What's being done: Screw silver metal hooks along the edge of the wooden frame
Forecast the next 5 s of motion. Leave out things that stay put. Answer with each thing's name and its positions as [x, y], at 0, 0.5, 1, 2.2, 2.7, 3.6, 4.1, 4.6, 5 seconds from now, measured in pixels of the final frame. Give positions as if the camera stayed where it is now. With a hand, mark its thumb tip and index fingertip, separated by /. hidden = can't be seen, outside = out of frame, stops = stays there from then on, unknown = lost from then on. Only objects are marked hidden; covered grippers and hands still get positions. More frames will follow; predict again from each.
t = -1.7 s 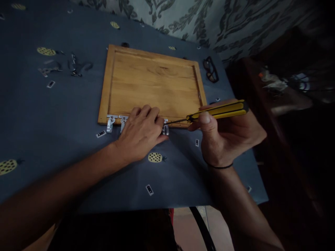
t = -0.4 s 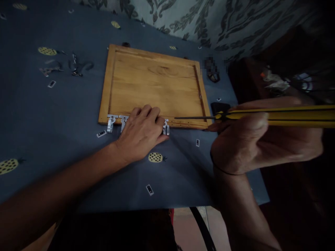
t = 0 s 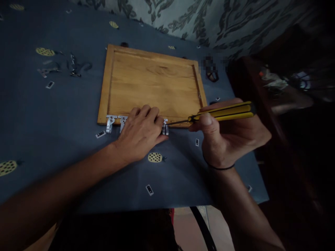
yellow and black screwdriver: [209, 115] [203, 116] [203, 113] [204, 112] [210, 113] [205, 114] [232, 108] [208, 104] [210, 103]
left hand: [163, 133]/[158, 123] [163, 133]/[158, 123] [163, 133]/[158, 123] [162, 134]/[157, 123] [162, 134]/[157, 122] [162, 135]/[157, 123] [143, 117]/[132, 106] [88, 162]/[95, 155] [95, 159]/[103, 154]
right hand: [199, 111]/[194, 124] [193, 112]/[190, 116] [194, 113]/[190, 115] [194, 110]/[191, 112] [202, 109]/[196, 113] [192, 109]/[191, 118] [236, 98]/[215, 110] [202, 98]/[200, 106] [204, 98]/[200, 104]

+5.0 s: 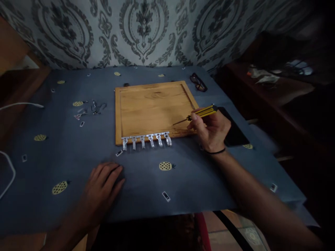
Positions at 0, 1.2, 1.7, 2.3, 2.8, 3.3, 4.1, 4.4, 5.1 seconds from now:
yellow and black screwdriver: [196, 116] [188, 115] [186, 116] [189, 116] [189, 116] [191, 114] [191, 114] [193, 114] [194, 115]

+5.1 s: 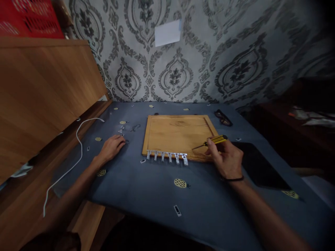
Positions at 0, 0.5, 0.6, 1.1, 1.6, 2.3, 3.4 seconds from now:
yellow and black screwdriver: [210, 143] [212, 141] [217, 140] [239, 186] [181, 204] [184, 129] [192, 128]
silver metal hook: [124, 140] [123, 141] [124, 141] [130, 148] [163, 192] [174, 209] [177, 211]
left hand: [124, 142]/[125, 143] [119, 141]/[121, 140] [121, 141]/[122, 141] [127, 144]/[125, 149] [164, 183]/[156, 188] [174, 198]/[165, 205] [179, 200]/[172, 207]
right hand: [206, 141]/[207, 145] [207, 137]/[211, 145] [213, 135]/[216, 144] [232, 177]/[223, 180] [168, 203]/[167, 196] [180, 127]/[181, 124] [187, 226]/[180, 223]

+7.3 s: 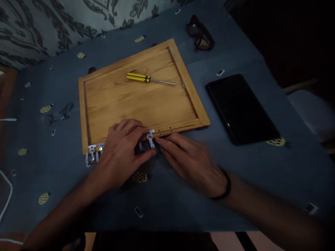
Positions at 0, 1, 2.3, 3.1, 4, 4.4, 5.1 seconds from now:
left hand: [152, 146]/[151, 135] [149, 146]/[150, 134] [150, 146]/[151, 134] [149, 146]/[150, 134] [153, 149]/[146, 130] [143, 153]/[136, 136] [152, 145]/[144, 136]

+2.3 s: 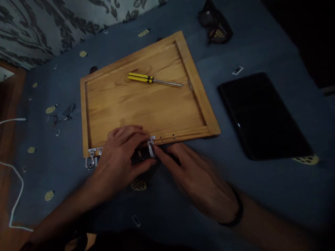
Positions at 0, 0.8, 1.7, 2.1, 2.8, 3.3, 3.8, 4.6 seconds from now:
left hand: [149, 153]/[151, 140] [149, 153]/[150, 140] [152, 158]/[146, 136] [142, 161]/[135, 143] [152, 152]/[144, 141] [153, 152]/[144, 143] [146, 157]/[137, 141] [122, 156]/[115, 140]
right hand: [169, 160]/[154, 146] [169, 159]/[153, 145] [164, 159]/[151, 145] [165, 157]/[150, 145] [162, 157]/[150, 144] [161, 157]/[150, 144] [163, 155]/[150, 143] [164, 154]/[149, 142]

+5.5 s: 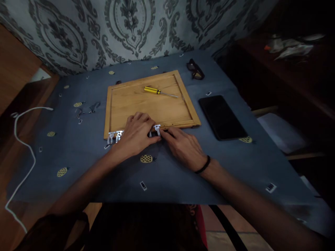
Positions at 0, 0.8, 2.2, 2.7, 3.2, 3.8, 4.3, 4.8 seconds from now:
left hand: [157, 136]/[154, 129] [159, 137]/[152, 130] [153, 139]/[148, 132] [152, 186]/[168, 171] outside [81, 116]/[87, 113] [82, 118]/[90, 118] [88, 120]/[92, 120]

